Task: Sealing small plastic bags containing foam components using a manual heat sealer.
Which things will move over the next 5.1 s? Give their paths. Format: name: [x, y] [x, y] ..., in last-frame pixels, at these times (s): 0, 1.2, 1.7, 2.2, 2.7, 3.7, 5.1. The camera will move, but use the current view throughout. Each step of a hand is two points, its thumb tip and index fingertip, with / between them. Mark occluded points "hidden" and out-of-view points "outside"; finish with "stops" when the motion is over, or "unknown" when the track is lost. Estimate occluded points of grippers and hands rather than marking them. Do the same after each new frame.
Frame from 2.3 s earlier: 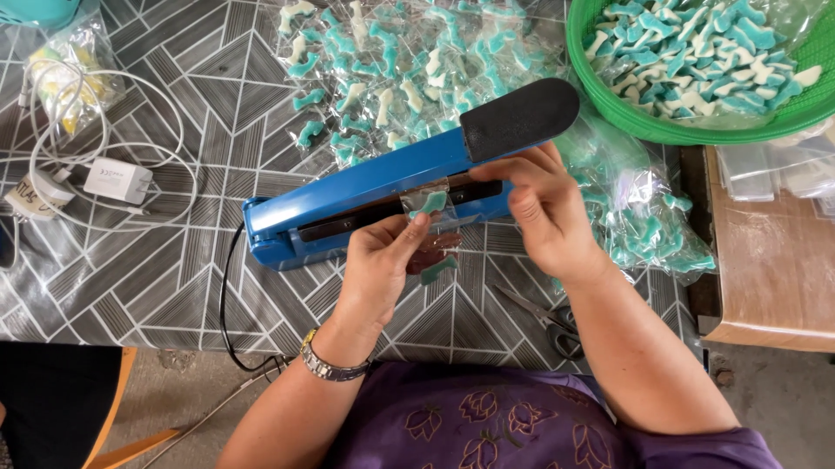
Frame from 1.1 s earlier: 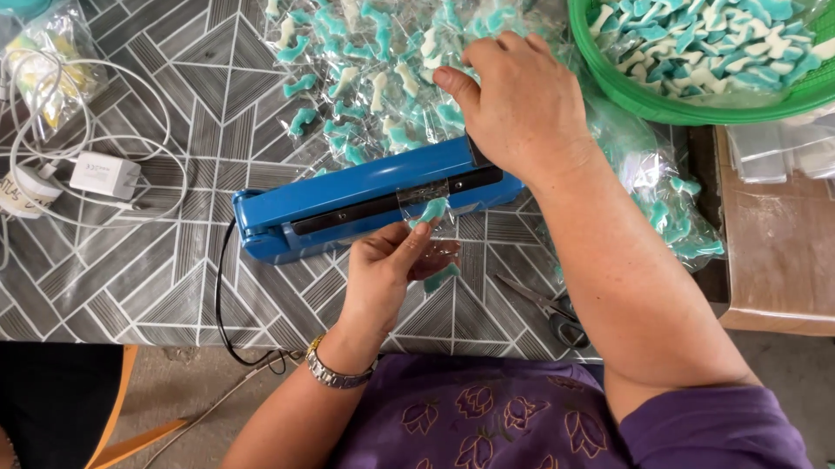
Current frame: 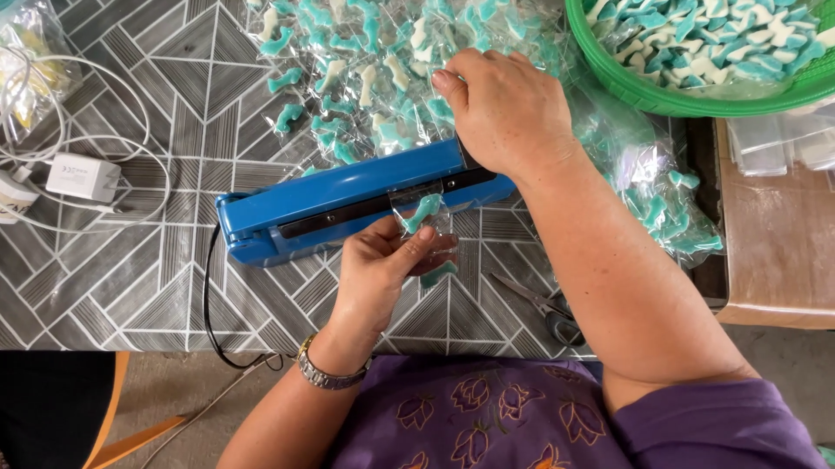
blue heat sealer with black-handled lever: [374, 179] [375, 180] [378, 174] [386, 160] stops
clear plastic strip bag with several teal pieces: [428, 237] [428, 235] [429, 238] [428, 235] [425, 233] [428, 232] [445, 248]
left hand: [431, 230]/[425, 242] [426, 224]/[430, 240] [426, 226]/[423, 244] [429, 221]/[429, 237] [421, 223]/[418, 239] [428, 212]/[429, 217] [444, 214]/[450, 206]
right hand: [443, 85]/[450, 65] [445, 88]/[454, 76] [450, 69]/[476, 92] [475, 211]/[486, 129] [413, 255]/[421, 175] [495, 196]/[464, 169] [486, 230]/[488, 213]

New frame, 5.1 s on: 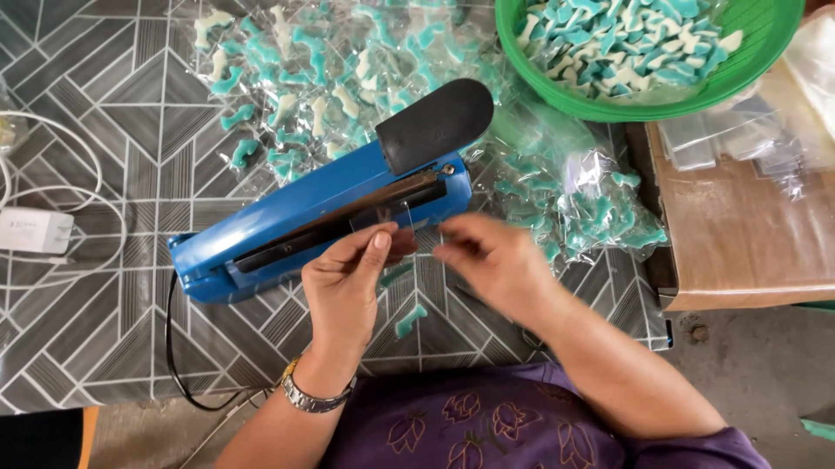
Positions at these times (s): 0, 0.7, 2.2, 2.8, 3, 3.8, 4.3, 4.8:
clear plastic strip bag with several teal pieces: [398, 267] [400, 270] [413, 274] [410, 282] [400, 281] [414, 292] [376, 277] [376, 274]
small teal foam piece: hidden hidden [432, 247] [408, 252] [390, 253] [394, 262] [366, 251] [355, 227]
left hand: [391, 235]/[398, 227] [406, 247]/[408, 237] [431, 269]/[429, 251] [418, 267]/[418, 241] [395, 256]/[404, 241] [375, 265]/[378, 263] [368, 261]/[357, 245] [367, 243]/[379, 245]
right hand: [437, 246]/[438, 229] [641, 66]/[647, 54] [435, 249]/[438, 242] [421, 253]/[422, 253] [415, 250]/[414, 209] [403, 239]/[402, 250] [383, 217]/[398, 201] [346, 264]/[347, 206]

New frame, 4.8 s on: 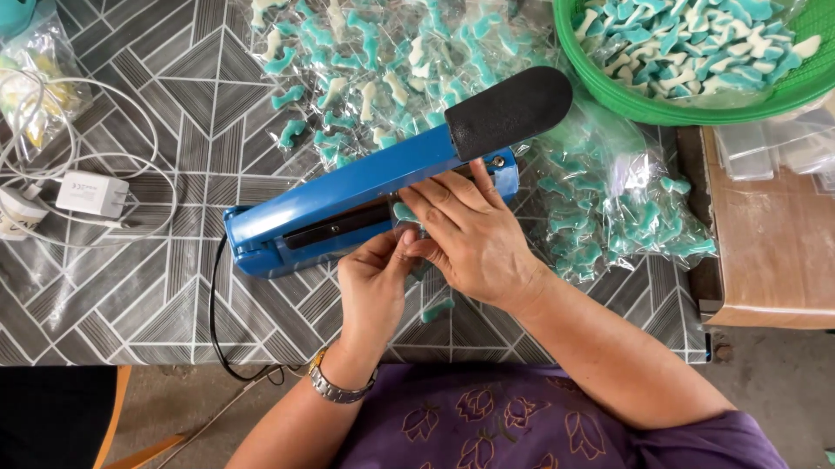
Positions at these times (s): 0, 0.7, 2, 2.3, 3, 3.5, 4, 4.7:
blue heat sealer with black-handled lever: [389, 173] [389, 173] [389, 173] [389, 173] [389, 173] [381, 184] [377, 191] [375, 190]
clear plastic strip bag with several teal pieces: [423, 261] [428, 244] [433, 261] [426, 260] [425, 253] [424, 254] stops
small teal foam piece: [406, 212] [423, 215] hidden hidden [410, 218] stops
left hand: [416, 230]/[425, 233] [430, 241]/[396, 185] [417, 269]/[417, 240] [418, 246]/[422, 234] [408, 238]/[424, 236] [406, 237]/[420, 234] [418, 253]/[421, 237] [438, 286]/[438, 250]
right hand: [396, 249]/[401, 191] [412, 248]/[429, 175] [391, 274]/[392, 198] [387, 286]/[387, 195] [434, 213]/[451, 153] [429, 108]/[450, 53] [441, 112]/[441, 72] [455, 106]/[450, 100]

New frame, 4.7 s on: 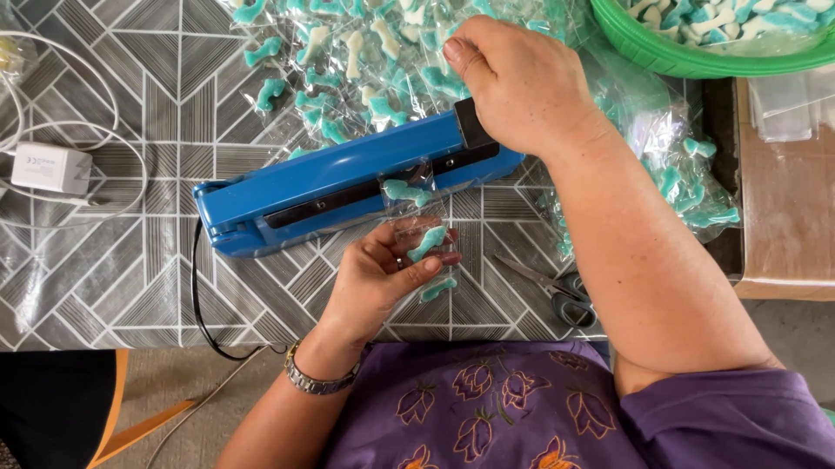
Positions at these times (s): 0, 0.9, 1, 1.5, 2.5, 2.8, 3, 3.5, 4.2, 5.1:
clear plastic strip bag with several teal pieces: [423, 237] [423, 236] [422, 236] [424, 234] [417, 232] [416, 229] [419, 225] [422, 226] [474, 252] [747, 83]
small teal foam piece: [407, 193] [407, 193] [407, 193] [408, 191] [405, 194] [398, 195] [404, 193] [407, 195] [470, 233] outside
left hand: [437, 266]/[436, 226] [438, 258]/[439, 222] [437, 255]/[436, 218] [432, 244]/[432, 215] [424, 233]/[431, 214] [421, 234]/[428, 206] [425, 232]/[430, 207] [434, 218]/[437, 198] [483, 287]/[473, 227] [513, 338]/[524, 256]
right hand: [455, 58]/[449, 51] [455, 60]/[456, 58] [455, 57]/[457, 58] [482, 40]/[521, 83] [382, 251]/[389, 160] [373, 252]/[376, 170] [420, 205]/[431, 152] [473, 180]/[476, 172] [484, 207]/[490, 200] outside

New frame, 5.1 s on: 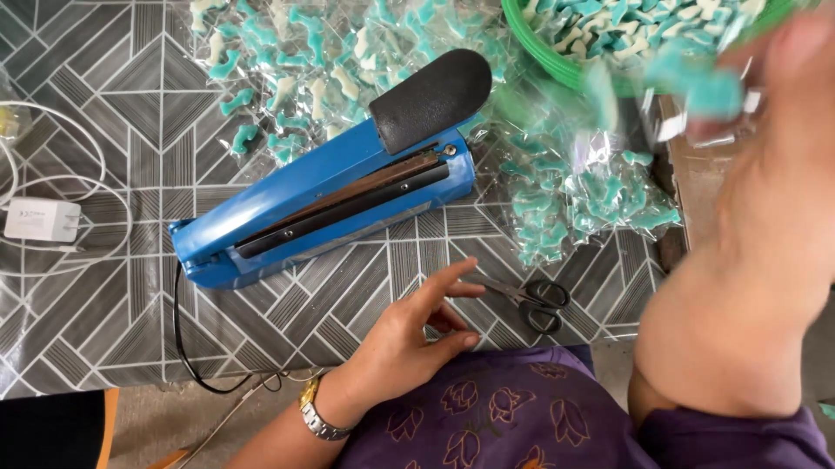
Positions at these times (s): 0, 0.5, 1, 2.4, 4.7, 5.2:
clear plastic strip bag with one teal piece: hidden hidden hidden [435, 227] [358, 208] [361, 206]
left hand: [471, 340]/[472, 261] [439, 317]/[445, 265] [450, 307]/[455, 258] [428, 255]/[428, 254] [358, 230]/[382, 233] [359, 228]/[386, 232]
right hand: [776, 32]/[719, 85] [566, 109]/[574, 121] [634, 171]/[644, 145] [440, 264]/[453, 212] [340, 86]/[368, 30] [355, 95]/[364, 39]

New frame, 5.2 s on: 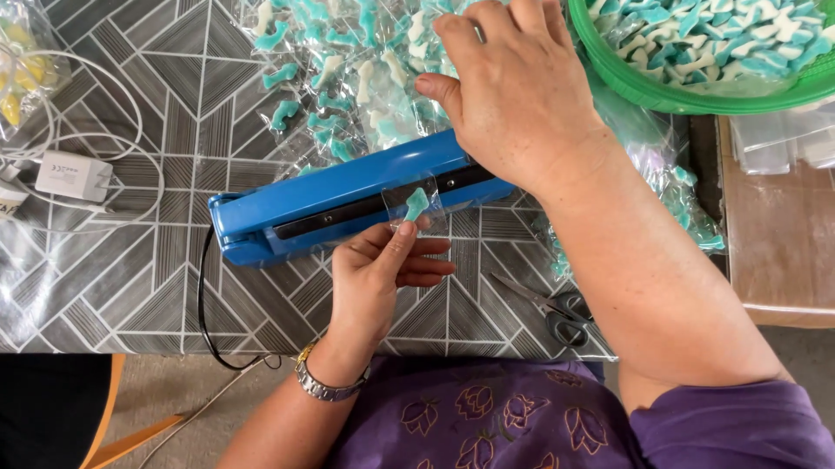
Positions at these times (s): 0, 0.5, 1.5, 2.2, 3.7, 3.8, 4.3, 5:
right hand: [423, 83]/[440, 24] [433, 99]/[437, 54] [433, 103]/[431, 56] [437, 100]/[435, 57] [562, 101]/[568, 21] [532, 153]/[547, 71] [409, 266]/[409, 180] [470, 226]/[454, 173]

